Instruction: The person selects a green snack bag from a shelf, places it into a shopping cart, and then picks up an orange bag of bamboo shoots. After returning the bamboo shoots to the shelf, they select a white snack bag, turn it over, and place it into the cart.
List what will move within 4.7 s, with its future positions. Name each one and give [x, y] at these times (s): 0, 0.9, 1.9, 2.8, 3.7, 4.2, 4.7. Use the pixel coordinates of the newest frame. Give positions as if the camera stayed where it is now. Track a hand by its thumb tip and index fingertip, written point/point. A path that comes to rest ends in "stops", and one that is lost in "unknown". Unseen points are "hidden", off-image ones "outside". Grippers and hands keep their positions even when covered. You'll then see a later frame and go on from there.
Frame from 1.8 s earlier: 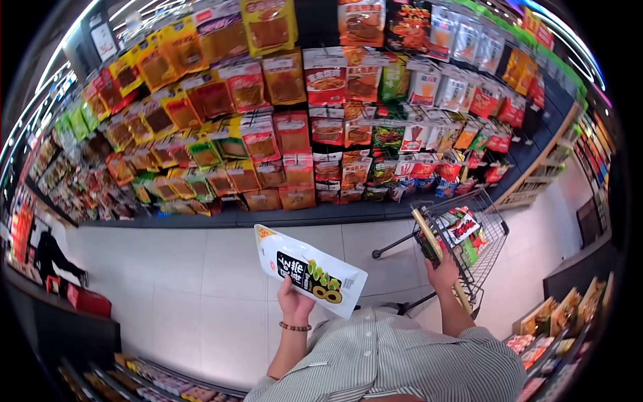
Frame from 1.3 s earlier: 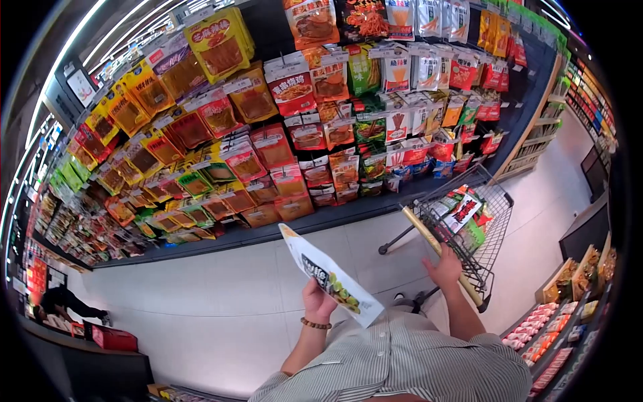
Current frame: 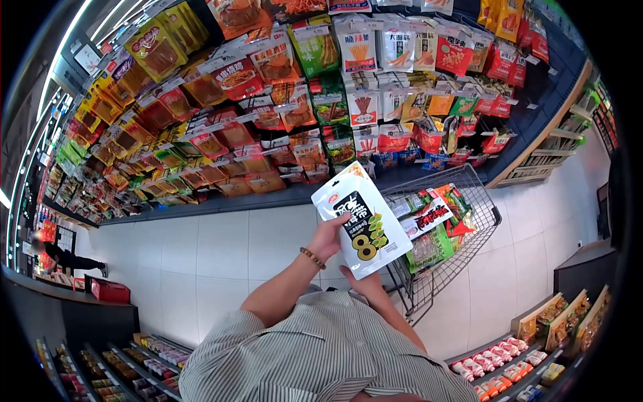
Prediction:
white seaweed snack bag: [361, 220] [370, 226] [381, 222] [384, 220] [390, 219] stops
wire shopping cart with gold handle: [434, 231] [439, 226] [442, 222] [446, 218] stops
left hand: [349, 217]/[353, 211] [360, 217]/[360, 213] [377, 213]/[373, 209] [379, 212]/[375, 205] [383, 211]/[381, 205] stops
right hand: [342, 270]/[349, 256] [354, 264]/[356, 255] [389, 311]/[398, 300] [394, 308]/[402, 297] [397, 307]/[406, 296] stops

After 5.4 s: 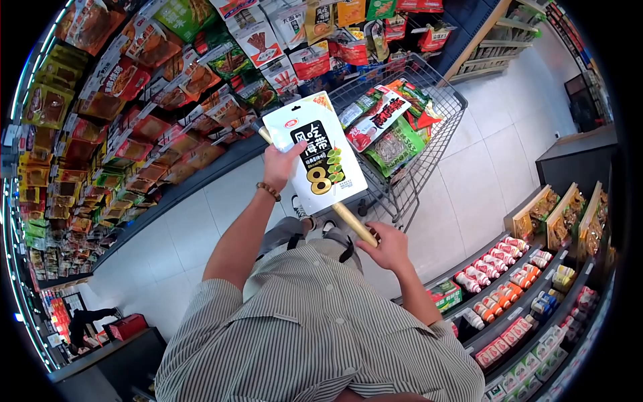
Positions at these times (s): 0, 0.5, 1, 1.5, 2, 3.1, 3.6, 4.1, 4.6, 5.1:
white seaweed snack bag: [314, 153] [319, 156] [319, 149] [321, 142] [310, 129] [388, 69] [417, 90] [423, 105] [419, 103] [429, 110]
wire shopping cart with gold handle: [392, 131] [388, 131] [385, 128] [386, 124] [366, 110] [390, 89] [421, 95] [433, 110] stops
left hand: [304, 145]/[301, 139] [309, 149]/[308, 142] [310, 141]/[309, 134] [313, 133]/[311, 127] [306, 121]/[306, 118] [385, 67]/[381, 67] [411, 81]/[406, 80] [424, 91]/[421, 90] [420, 91]/[417, 90] [432, 93]/[429, 92]
right hand: [360, 245]/[369, 226] [364, 243]/[375, 228] [361, 238]/[371, 223] [360, 231]/[372, 215] [351, 212]/[363, 196] [406, 153]/[424, 158] [454, 170]/[466, 158] [473, 177]/[487, 167] stops

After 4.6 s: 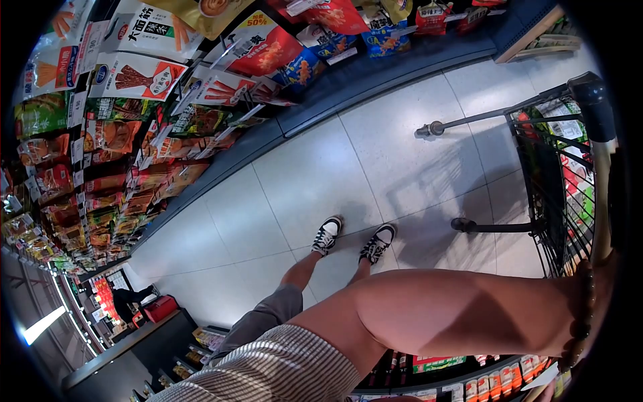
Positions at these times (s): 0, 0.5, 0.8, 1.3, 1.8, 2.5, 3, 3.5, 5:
wire shopping cart with gold handle: [566, 179] [566, 180] [564, 180] [592, 174] [594, 180] [596, 183] [592, 269] [602, 278] [598, 283]

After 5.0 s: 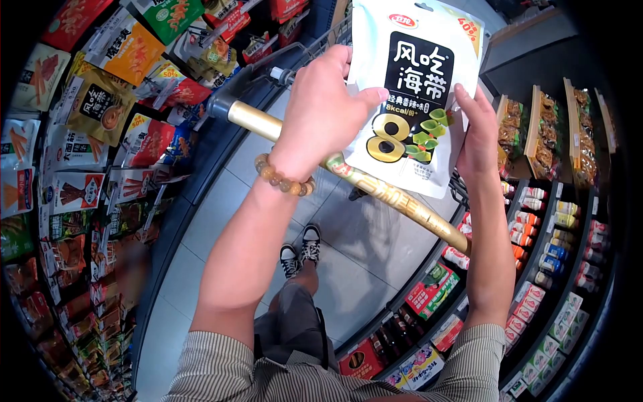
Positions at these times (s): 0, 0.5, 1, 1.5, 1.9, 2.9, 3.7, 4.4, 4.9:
white seaweed snack bag: [412, 98] [412, 92] [414, 90] [413, 88] [416, 81] [443, 103] [461, 62] [429, 28] [423, 38]
wire shopping cart with gold handle: [382, 109] [379, 103] [373, 100] [380, 98] [361, 86] [353, 68] [366, 55] [370, 43] [387, 54]
left hand: [380, 96]/[365, 72] [377, 89]/[364, 60] [376, 87]/[363, 61] [381, 86]/[366, 62] [381, 82]/[360, 59] [403, 58]/[394, 54] [428, 37]/[419, 35] [401, 29]/[377, 11] [402, 44]/[363, 22]
right hand: [458, 86]/[446, 77] [444, 85]/[442, 73] [447, 84]/[441, 70] [444, 86]/[442, 71] [451, 83]/[448, 70] [467, 52]/[457, 56] [469, 39]/[463, 35] [460, 44]/[454, 36] [449, 53]/[449, 41]

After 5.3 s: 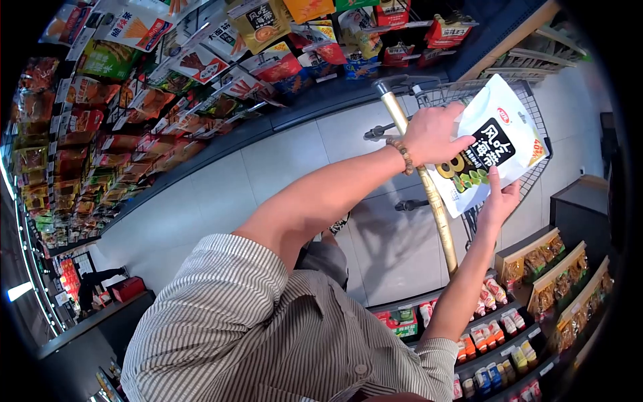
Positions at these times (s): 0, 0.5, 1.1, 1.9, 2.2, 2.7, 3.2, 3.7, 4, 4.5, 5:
white seaweed snack bag: [486, 149] [484, 144] [498, 134] [498, 144] stops
wire shopping cart with gold handle: [477, 146] [487, 132] [514, 131] [530, 144] [533, 142] [530, 148] [531, 152] [524, 145] stops
left hand: [470, 146]/[459, 117] [471, 137]/[463, 112] [491, 117]/[485, 98] [499, 126]/[490, 109] [502, 124]/[491, 109] [495, 115]/[491, 107] stops
right hand: [493, 169]/[501, 162] [493, 166]/[500, 160] [506, 152]/[510, 148] [505, 158]/[504, 153] [506, 156]/[505, 152] [506, 158]/[504, 152] [507, 158]/[504, 153] [510, 156]/[507, 150] stops

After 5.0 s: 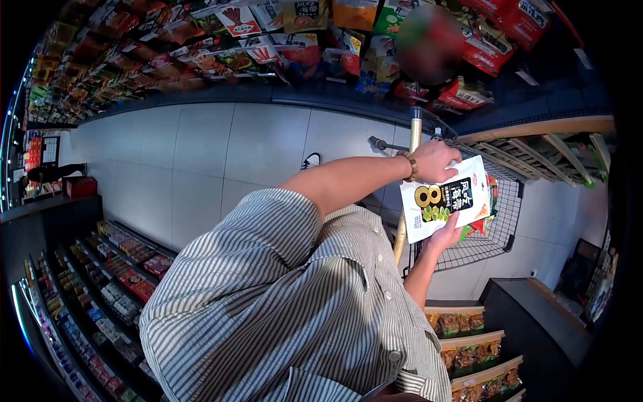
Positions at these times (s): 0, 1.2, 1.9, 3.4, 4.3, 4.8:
white seaweed snack bag: [446, 198] [448, 198] [319, 186] [210, 178] [202, 177] [198, 178]
wire shopping cart with gold handle: [470, 211] [467, 211] [420, 216] [434, 221] [431, 219] [434, 216]
left hand: [453, 174]/[456, 163] [455, 178]/[456, 164] [305, 198]/[314, 182] [197, 181]/[208, 170] [190, 180]/[199, 169] [186, 184]/[196, 173]
right hand: [456, 213]/[457, 207] [460, 215]/[461, 210] [393, 216]/[411, 209] [400, 210]/[399, 226] [400, 204]/[399, 222] [406, 203]/[405, 220]

